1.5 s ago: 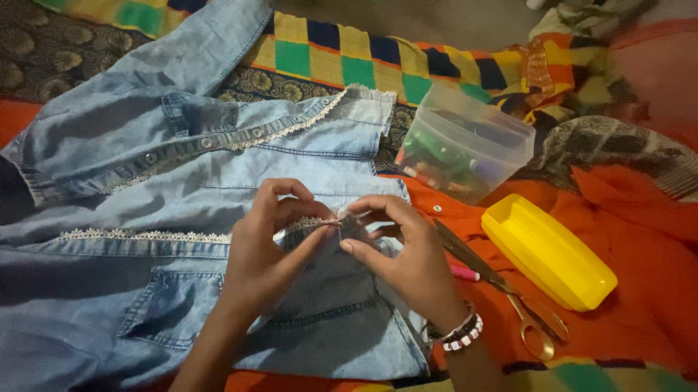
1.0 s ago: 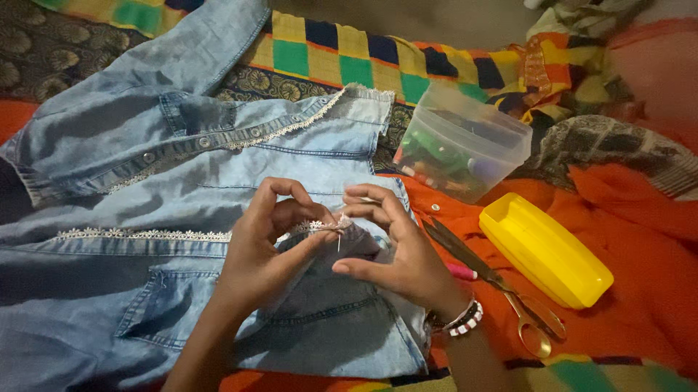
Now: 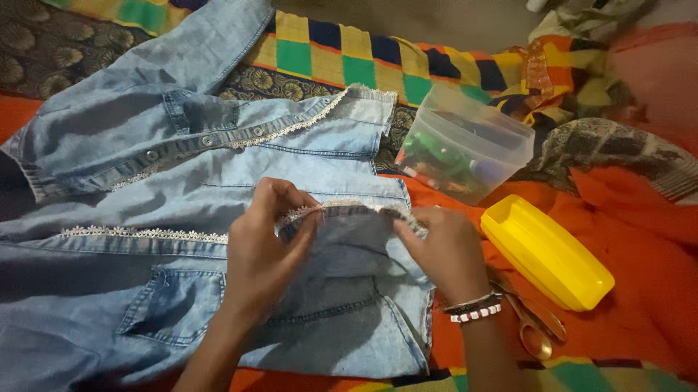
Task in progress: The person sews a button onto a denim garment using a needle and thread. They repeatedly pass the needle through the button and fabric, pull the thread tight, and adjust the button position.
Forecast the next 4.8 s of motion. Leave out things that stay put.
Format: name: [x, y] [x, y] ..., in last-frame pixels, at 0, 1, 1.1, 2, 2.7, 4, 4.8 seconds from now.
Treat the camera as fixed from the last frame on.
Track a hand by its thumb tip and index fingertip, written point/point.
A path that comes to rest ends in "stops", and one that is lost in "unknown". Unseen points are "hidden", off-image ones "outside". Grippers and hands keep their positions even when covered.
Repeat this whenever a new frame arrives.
sewing needle with thread: hidden hidden hidden [347, 227] [358, 217] [467, 164] [382, 194]
left hand: [315, 215]/[296, 205] [328, 223]/[313, 204] [326, 228]/[312, 208] [335, 234]/[327, 218] [339, 234]/[331, 219] [334, 233]/[326, 219] [334, 235]/[325, 220]
right hand: [395, 230]/[408, 226] [343, 246]/[356, 212] [344, 245]/[357, 208] [357, 221]/[353, 215] [367, 213]/[362, 210] [476, 175]/[474, 171] [389, 197]/[381, 189]

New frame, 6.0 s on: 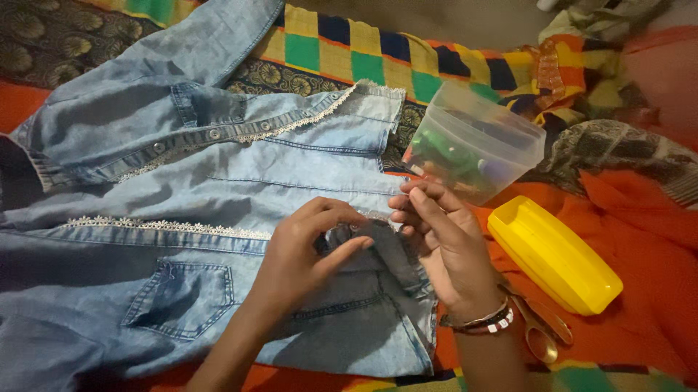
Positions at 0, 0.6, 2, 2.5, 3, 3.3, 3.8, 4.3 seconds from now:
sewing needle with thread: [408, 188] [386, 200] [429, 183] [439, 179] [380, 211] [375, 218] [385, 211] [366, 231]
left hand: [366, 243]/[361, 222] [368, 242]/[361, 220] [354, 235]/[355, 224] [352, 236]/[354, 209] [348, 245]/[346, 233] stops
right hand: [422, 195]/[408, 192] [402, 202]/[388, 198] [440, 188]/[430, 178] [449, 183]/[442, 174] [392, 213]/[383, 204] [386, 218]/[379, 202] [393, 212]/[385, 200] [376, 230]/[365, 219]

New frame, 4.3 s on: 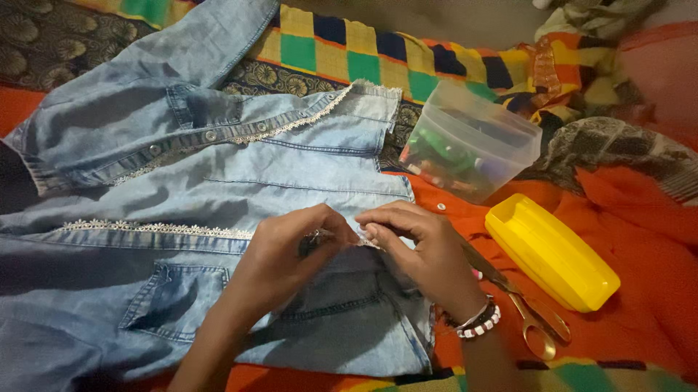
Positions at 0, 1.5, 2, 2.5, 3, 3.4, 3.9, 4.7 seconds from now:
sewing needle with thread: [362, 230] [453, 179] [354, 233] [427, 183] [416, 189] [356, 235] [434, 188] [356, 233]
right hand: [372, 229]/[362, 219] [457, 182]/[460, 174] [361, 237]/[357, 224] [429, 195]/[431, 187] [422, 197]/[421, 185] [363, 240]/[359, 227] [436, 191]/[439, 188] [363, 236]/[357, 225]

